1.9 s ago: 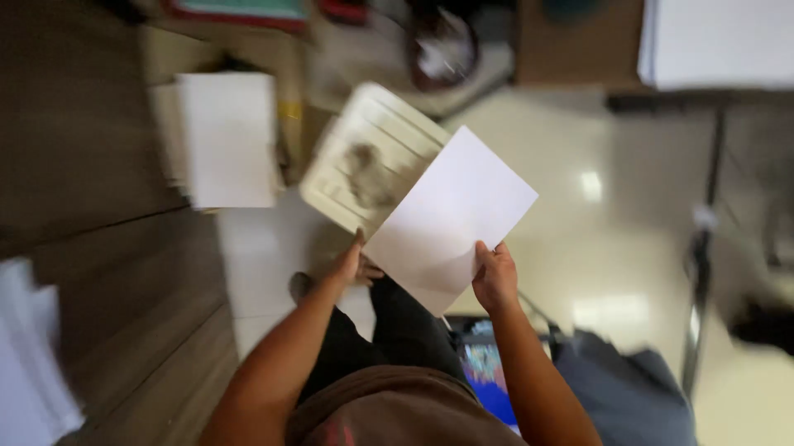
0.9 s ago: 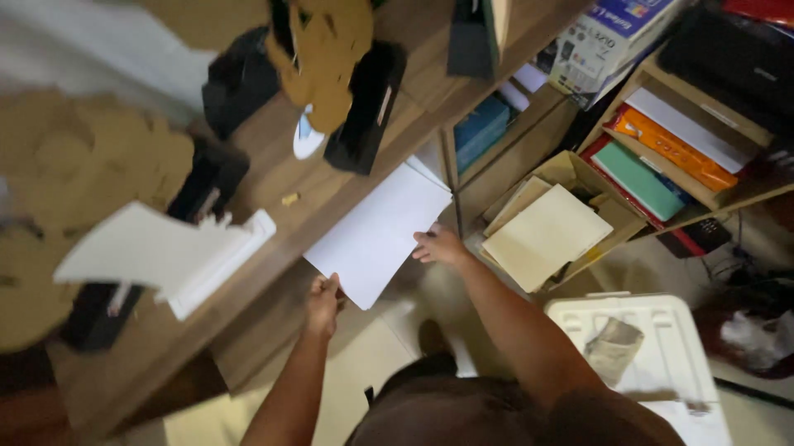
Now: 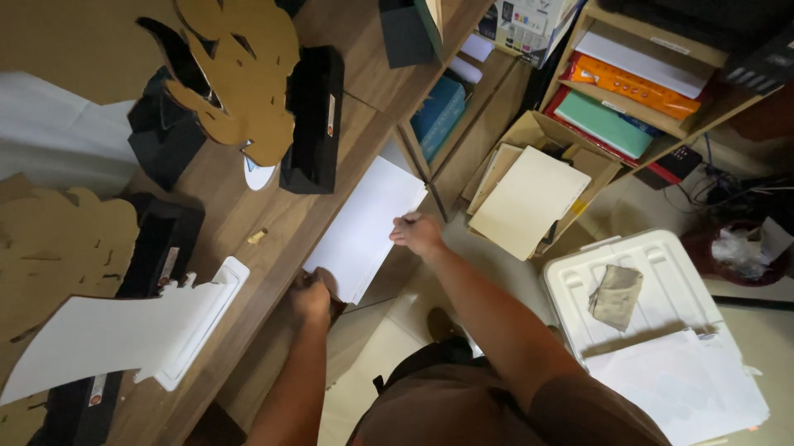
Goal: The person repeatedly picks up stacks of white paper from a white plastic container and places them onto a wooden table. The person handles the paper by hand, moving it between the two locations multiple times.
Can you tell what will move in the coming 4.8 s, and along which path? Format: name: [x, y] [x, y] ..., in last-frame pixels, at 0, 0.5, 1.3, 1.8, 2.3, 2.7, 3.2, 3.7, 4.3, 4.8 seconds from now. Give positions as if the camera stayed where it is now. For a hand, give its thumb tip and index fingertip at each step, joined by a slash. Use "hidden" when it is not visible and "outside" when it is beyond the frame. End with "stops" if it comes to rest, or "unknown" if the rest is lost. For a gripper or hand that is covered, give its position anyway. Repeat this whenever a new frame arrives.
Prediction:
white paper stack: [670, 390] [670, 390] [670, 390] [681, 383] [700, 393] [702, 377] [490, 278] [341, 261] [344, 240] [349, 236]
left hand: [317, 270]/[305, 268] [363, 299]/[363, 300] [621, 364]/[615, 342] [647, 370]/[641, 347] [657, 370]/[648, 363] [646, 340]/[639, 323] [439, 316]/[440, 303] [294, 303]/[295, 315] [311, 273]/[313, 277] [326, 268]/[324, 277]
right hand: [394, 220]/[393, 225] [476, 243]/[471, 244] [699, 409]/[709, 426] [683, 401]/[710, 419] [726, 411]/[733, 416] [743, 396]/[738, 388] [513, 287]/[512, 273] [370, 252]/[372, 250] [392, 226]/[388, 222] [395, 213]/[391, 216]

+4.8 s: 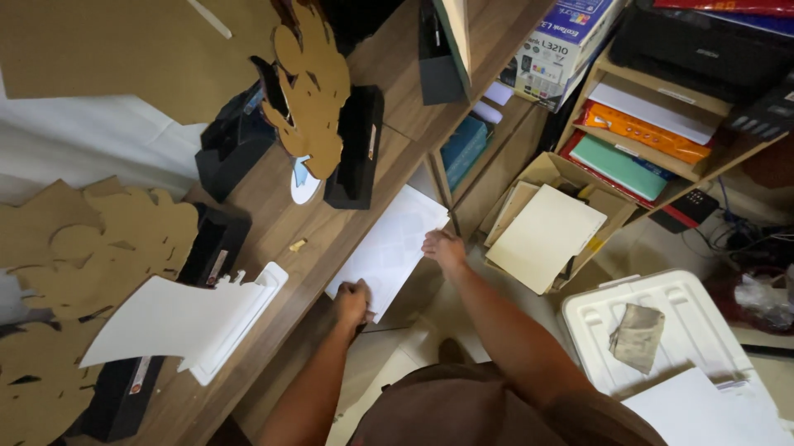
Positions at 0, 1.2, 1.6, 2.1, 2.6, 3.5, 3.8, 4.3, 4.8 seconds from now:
white paper stack: [685, 415] [685, 415] [724, 437] [710, 421] [606, 314] [383, 250] [391, 246] [377, 247] [377, 247]
left hand: [364, 280]/[360, 289] [610, 397]/[601, 390] [678, 413]/[669, 396] [669, 388]/[660, 379] [565, 348]/[561, 350] [353, 290]/[353, 297] [365, 282]/[364, 287] [356, 304]/[356, 314] [516, 363]/[503, 365]
right hand: [432, 232]/[427, 235] outside outside outside [654, 331]/[640, 323] [422, 238]/[422, 240] [432, 228]/[432, 230] [462, 257]/[466, 262] [612, 416]/[600, 420]

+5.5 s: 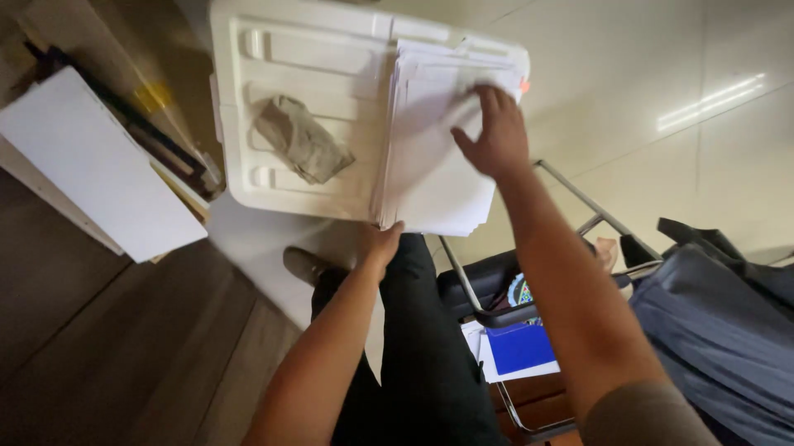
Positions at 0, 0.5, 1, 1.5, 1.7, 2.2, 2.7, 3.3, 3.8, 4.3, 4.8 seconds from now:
white paper stack: [444, 155] [454, 163] [365, 327] outside outside outside outside outside outside outside outside
left hand: [401, 223]/[373, 221] [422, 222]/[412, 215] [338, 297]/[323, 245] outside outside outside outside outside outside outside outside
right hand: [455, 132]/[472, 90] [456, 131]/[467, 97] [403, 299]/[400, 270] outside outside outside outside outside outside outside [196, 357]/[204, 356]

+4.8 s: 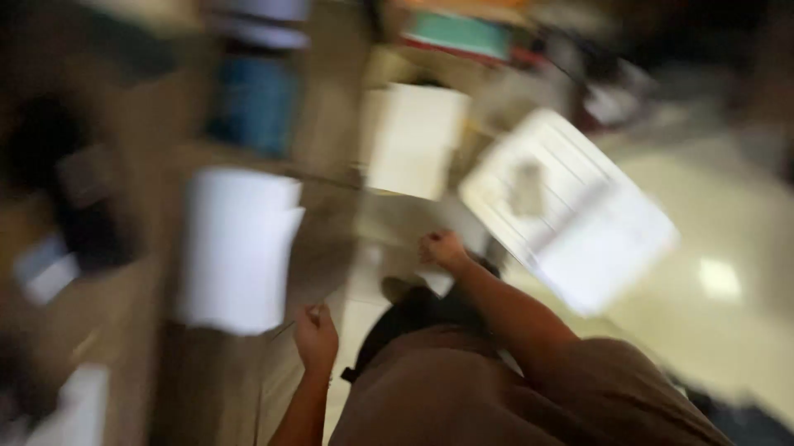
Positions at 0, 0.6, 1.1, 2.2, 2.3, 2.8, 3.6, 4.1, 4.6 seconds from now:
printed white paper stack: [604, 250] [604, 250] [635, 262] [588, 251] [570, 247] [436, 263] [293, 273] [294, 285] [277, 295]
left hand: [324, 308]/[317, 307] [589, 282]/[595, 267] [627, 273]/[636, 262] [593, 226]/[599, 225] [567, 237]/[570, 231] [379, 390]/[387, 371] [303, 346]/[303, 340] [293, 352]/[290, 348] [400, 333]/[397, 334]
right hand: [422, 238]/[421, 243] [664, 280]/[675, 279] [698, 222]/[722, 201] [733, 223]/[716, 215] [705, 238]/[678, 224] [460, 264]/[448, 244] [319, 253]/[322, 252] [391, 262]/[387, 259] [532, 292]/[536, 297]

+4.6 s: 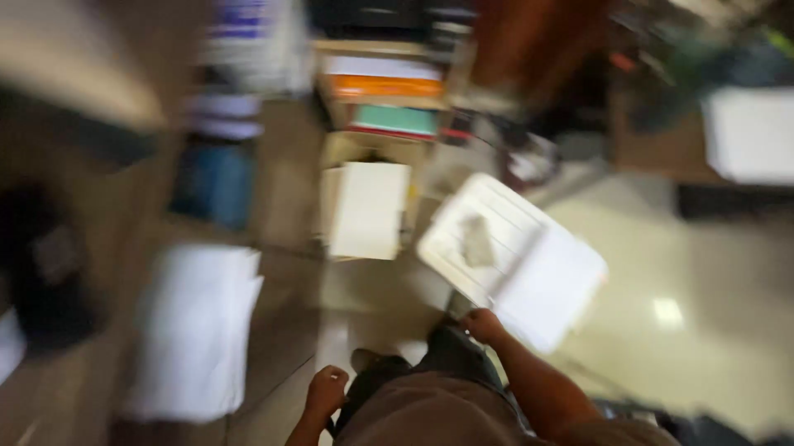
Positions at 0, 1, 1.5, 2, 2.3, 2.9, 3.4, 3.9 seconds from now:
white paper stack: [548, 287] [548, 287] [611, 284] [629, 294] [602, 286] [409, 381] outside outside
left hand: [345, 370]/[343, 374] [566, 328]/[574, 318] [563, 328]/[572, 319] [562, 311]/[551, 294] [535, 308]/[526, 264] [395, 419]/[387, 382] outside outside
right hand: [461, 319]/[467, 325] [611, 306]/[622, 301] [617, 283]/[628, 268] [657, 315]/[652, 308] [627, 302]/[614, 292] [425, 324]/[397, 298] outside outside

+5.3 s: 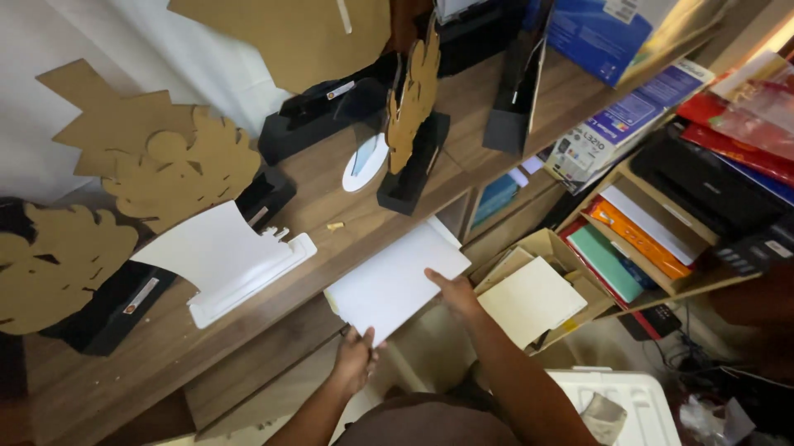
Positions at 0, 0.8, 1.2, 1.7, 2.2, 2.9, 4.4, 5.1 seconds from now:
white paper stack: [397, 282] [388, 282] [404, 272] [423, 261] [423, 261] [423, 261] [423, 261] hidden
white paper stack: outside outside outside outside outside outside outside [416, 236]
left hand: [371, 328]/[374, 330] [365, 313]/[362, 323] [365, 293]/[373, 302] [401, 316]/[395, 319] [523, 419]/[512, 419] outside [606, 443]/[606, 442] [355, 289]/[360, 279]
right hand: [428, 270]/[429, 263] [430, 273]/[429, 284] [434, 269]/[429, 283] [495, 368]/[489, 381] outside outside outside [407, 248]/[419, 221]

